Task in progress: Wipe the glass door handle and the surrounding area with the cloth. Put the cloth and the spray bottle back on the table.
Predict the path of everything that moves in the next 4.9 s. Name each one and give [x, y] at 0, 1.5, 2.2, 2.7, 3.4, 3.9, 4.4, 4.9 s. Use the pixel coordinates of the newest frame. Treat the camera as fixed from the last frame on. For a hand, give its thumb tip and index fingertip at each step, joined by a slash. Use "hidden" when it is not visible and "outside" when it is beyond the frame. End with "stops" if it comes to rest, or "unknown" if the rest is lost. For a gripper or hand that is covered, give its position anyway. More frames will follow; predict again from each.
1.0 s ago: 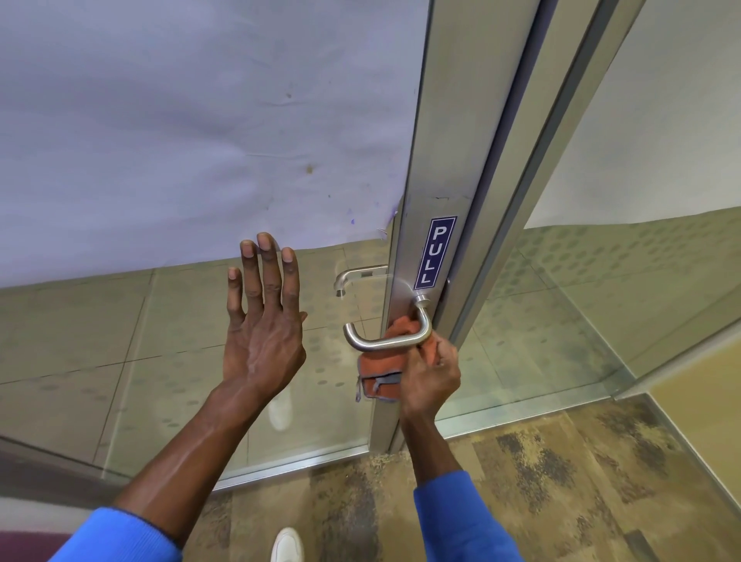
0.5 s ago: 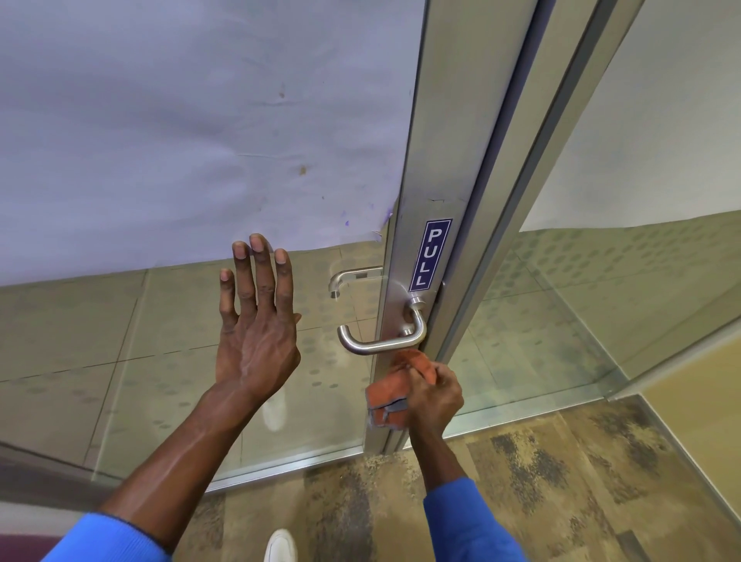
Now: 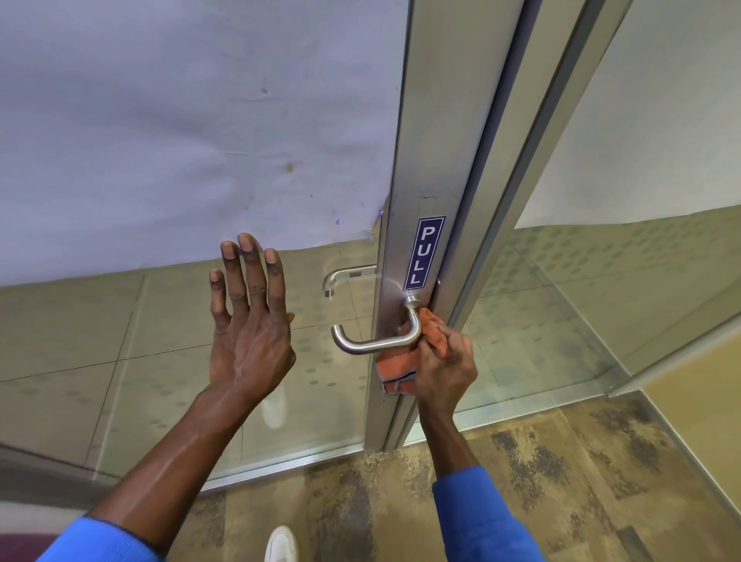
orange cleaning cloth: [409, 357] [409, 465] [435, 558] outside outside outside outside outside
left hand: [277, 307]/[254, 248] [316, 378]/[296, 330] [415, 556]/[412, 557] outside outside outside outside outside
right hand: [422, 336]/[430, 329] [426, 437]/[422, 423] [470, 559]/[467, 528] outside outside outside unknown

